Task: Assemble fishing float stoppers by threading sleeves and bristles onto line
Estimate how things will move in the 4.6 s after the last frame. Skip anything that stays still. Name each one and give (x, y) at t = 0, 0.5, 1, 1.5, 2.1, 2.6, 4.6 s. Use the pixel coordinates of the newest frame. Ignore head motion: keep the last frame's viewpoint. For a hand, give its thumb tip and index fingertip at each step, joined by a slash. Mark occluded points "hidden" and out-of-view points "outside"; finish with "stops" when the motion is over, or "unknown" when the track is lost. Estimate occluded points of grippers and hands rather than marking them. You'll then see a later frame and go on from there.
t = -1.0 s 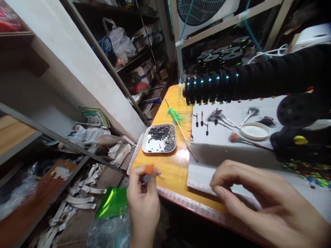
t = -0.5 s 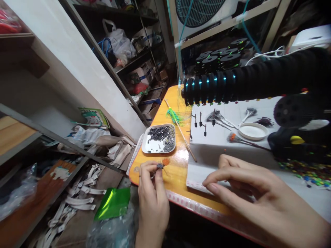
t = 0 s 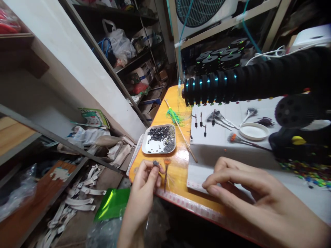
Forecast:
orange-tipped bunch of float stoppers: (170, 167) (175, 171) (179, 177) (175, 179) (162, 171) stops
gray-tipped bunch of float stoppers: (164, 168) (169, 169) (170, 168) (198, 187) (176, 188) (179, 190) (197, 193)
right hand: (204, 184)/(205, 200) (205, 200)/(198, 214) (198, 191)/(190, 196) (207, 197)/(203, 190) (207, 192)/(200, 202) (206, 196)/(204, 213) (210, 190)/(207, 205)

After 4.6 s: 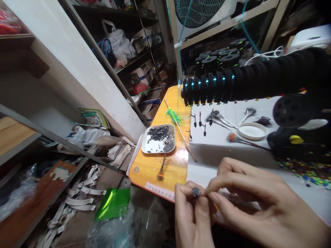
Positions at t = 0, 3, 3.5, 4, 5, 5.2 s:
gray-tipped bunch of float stoppers: (195, 192) (130, 149) (146, 162) (172, 182) (179, 190) (180, 192)
small black sleeve: hidden hidden hidden (189, 192) (202, 204) (203, 204)
left hand: (196, 191)/(201, 202) (131, 151)/(135, 155) (152, 138)/(149, 138) (193, 192)/(184, 195) (201, 199)/(196, 200) (205, 200)/(199, 201)

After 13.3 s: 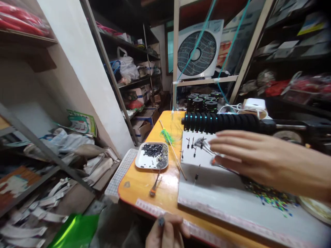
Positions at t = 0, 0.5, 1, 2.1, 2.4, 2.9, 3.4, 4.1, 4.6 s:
orange-tipped bunch of float stoppers: (154, 188) (154, 188) (176, 200) (186, 204) (185, 209) (195, 214) (186, 207) (164, 187) (164, 187)
gray-tipped bunch of float stoppers: hidden (136, 199) (167, 214) (182, 225) (182, 227) (194, 234) (184, 228) (172, 209) (191, 193)
right hand: (230, 168)/(214, 170) (208, 218)/(200, 223) (211, 205)/(200, 206) (211, 205)/(210, 207) (212, 207)/(207, 210) (212, 215)/(206, 205) (213, 211)/(216, 218) (216, 199)/(215, 207) (219, 202)/(215, 205)

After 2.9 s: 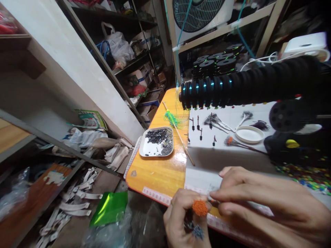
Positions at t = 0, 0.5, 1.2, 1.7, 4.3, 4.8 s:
orange-tipped bunch of float stoppers: (200, 208) (189, 200) (167, 177) stops
gray-tipped bunch of float stoppers: (198, 231) (185, 225) (168, 207) (193, 186) hidden (156, 150)
left hand: (202, 201)/(207, 209) (193, 197)/(204, 210) (188, 192)/(173, 172) (212, 186)/(209, 184) (158, 145)/(156, 146) (169, 157)/(170, 161)
right hand: (221, 212)/(211, 203) (224, 206)/(227, 214) (228, 192)/(226, 202) (230, 197)/(225, 202) unknown

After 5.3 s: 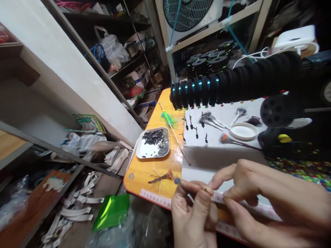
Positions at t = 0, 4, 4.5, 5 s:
gray-tipped bunch of float stoppers: (177, 182) hidden hidden (149, 175)
right hand: (223, 230)/(231, 217) (219, 187)/(214, 199) (219, 192)/(217, 203) (218, 190)/(213, 197)

